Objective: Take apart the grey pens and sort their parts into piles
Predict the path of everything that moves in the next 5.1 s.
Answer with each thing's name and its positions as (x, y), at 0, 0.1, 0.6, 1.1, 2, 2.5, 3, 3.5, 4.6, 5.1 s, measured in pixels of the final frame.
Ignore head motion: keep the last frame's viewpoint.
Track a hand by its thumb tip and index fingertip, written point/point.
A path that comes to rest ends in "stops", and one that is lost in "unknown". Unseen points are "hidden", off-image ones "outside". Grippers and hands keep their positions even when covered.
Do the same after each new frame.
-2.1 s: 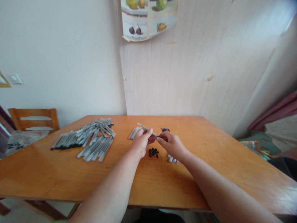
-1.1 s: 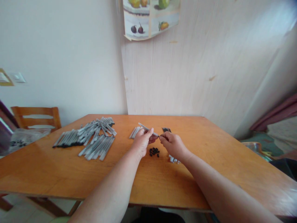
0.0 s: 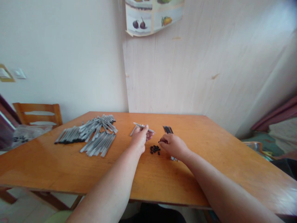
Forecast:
grey pen barrel: (144, 128) (144, 128) (143, 128) (148, 128) (137, 125) (135, 126) (134, 122) (130, 123) (132, 129) (132, 130)
black ink refill: hidden hidden hidden (158, 136) (160, 131) (174, 125) (174, 133) stops
left hand: (149, 124)/(148, 128) (149, 124)/(148, 128) (149, 125)/(148, 128) (154, 128)/(152, 131) (141, 124)/(141, 126) (138, 124)/(138, 126) (139, 127)/(139, 126) (129, 129)/(128, 127) (129, 132)/(129, 133) (127, 132)/(129, 132)
right hand: (161, 143)/(161, 145) (161, 145)/(161, 147) (162, 147)/(163, 150) (161, 137)/(161, 140) (172, 136)/(172, 138) (180, 131)/(181, 135) (176, 134)/(179, 137) (177, 132)/(179, 137) stops

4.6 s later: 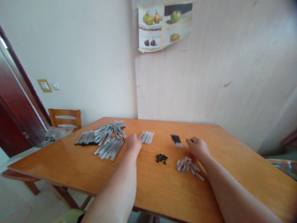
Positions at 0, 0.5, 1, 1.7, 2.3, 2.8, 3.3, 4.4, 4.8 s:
grey pen barrel: (117, 151) (117, 151) (117, 151) (120, 154) (117, 152) (147, 144) (158, 140) (158, 135) (158, 135)
translucent pen cap: hidden hidden hidden (117, 158) (114, 157) (150, 153) (165, 146) (167, 142) (167, 142)
left hand: (137, 138)/(137, 139) (136, 138)/(137, 138) (135, 138)/(134, 137) (134, 140)/(133, 137) (133, 142)/(134, 139) (144, 133)/(143, 130) (151, 133)/(149, 129) (161, 134)/(160, 135) (160, 133)/(159, 135)
right hand: (187, 139)/(189, 146) (186, 139)/(188, 146) (185, 139)/(188, 146) (184, 139)/(186, 146) (184, 139)/(186, 146) (175, 140)/(177, 147) (164, 147)/(167, 155) (166, 145)/(168, 152) (167, 145)/(168, 151)

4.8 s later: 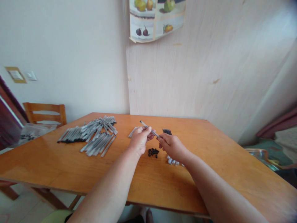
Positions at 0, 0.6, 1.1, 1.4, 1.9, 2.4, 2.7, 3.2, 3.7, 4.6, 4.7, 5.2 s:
grey pen barrel: (150, 129) (136, 125) (140, 126) (140, 126) (142, 127) (151, 126) (159, 130) (151, 128) stops
translucent pen cap: (159, 137) (172, 136) (171, 147) (171, 154) hidden hidden hidden hidden hidden hidden hidden hidden
small black pen end plug: (141, 121) (126, 119) (131, 119) (131, 120) hidden hidden hidden (157, 139) stops
left hand: (152, 128)/(151, 129) (140, 121)/(137, 125) (143, 124)/(140, 128) (143, 125)/(141, 126) (139, 120)/(144, 125) (149, 129)/(149, 126) (157, 136)/(158, 134) (155, 131)/(154, 132) stops
right hand: (159, 139)/(159, 145) (171, 137)/(171, 137) (172, 147)/(169, 147) (172, 150)/(168, 150) (173, 144)/(169, 145) (164, 140)/(162, 140) (164, 138)/(162, 130) (160, 139)/(160, 144) (159, 138)/(160, 145) (159, 139)/(160, 141) (159, 138)/(159, 142) (158, 139)/(158, 143)

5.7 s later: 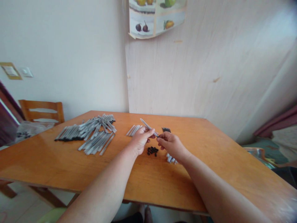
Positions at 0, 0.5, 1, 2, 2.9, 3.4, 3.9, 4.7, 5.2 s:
grey pen barrel: (149, 127) (148, 128) (148, 128) (143, 128) (146, 129) (136, 125) (131, 124) stops
small black pen end plug: (157, 137) (157, 137) (158, 137) (159, 145) (160, 148) stops
black ink refill: hidden hidden hidden hidden (156, 138) (159, 139) (177, 129) (174, 134) (172, 134)
left hand: (155, 129)/(152, 132) (155, 129)/(152, 132) (156, 130)/(152, 132) (150, 129)/(148, 131) (153, 130)/(151, 133) (144, 125)/(143, 128) (138, 124)/(137, 126) (138, 125)/(136, 127) (136, 127)/(137, 128)
right hand: (157, 139)/(158, 141) (157, 139)/(158, 140) (158, 138)/(158, 141) (160, 146)/(160, 149) (158, 139)/(159, 143) (164, 141)/(165, 143) (178, 134)/(177, 134) (177, 140)/(174, 141) (177, 136)/(175, 132)

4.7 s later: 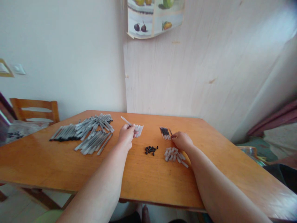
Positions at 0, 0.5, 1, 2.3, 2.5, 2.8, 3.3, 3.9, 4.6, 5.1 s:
grey pen barrel: (128, 123) (128, 121) (129, 123) (129, 129) stops
grey pen: (104, 144) (104, 144) (104, 144) (104, 144) (104, 144) (104, 144) (104, 149) (109, 147) (140, 144) (147, 149)
left hand: (136, 124)/(134, 127) (134, 126)/(135, 127) (132, 130)/(129, 128) (129, 131)/(128, 132) (128, 131)/(127, 132) (127, 130)/(126, 131) (123, 132)/(121, 130) (120, 136)/(120, 133) (143, 130)/(141, 127) (154, 135)/(151, 131)
right hand: (174, 139)/(171, 140) (175, 136)/(173, 132) (175, 134)/(174, 132) (174, 134)/(172, 133) (174, 133)/(172, 132) (174, 133)/(171, 132) (174, 133)/(171, 132) (173, 133)/(170, 133) (167, 132)/(164, 134) (158, 133)/(157, 137)

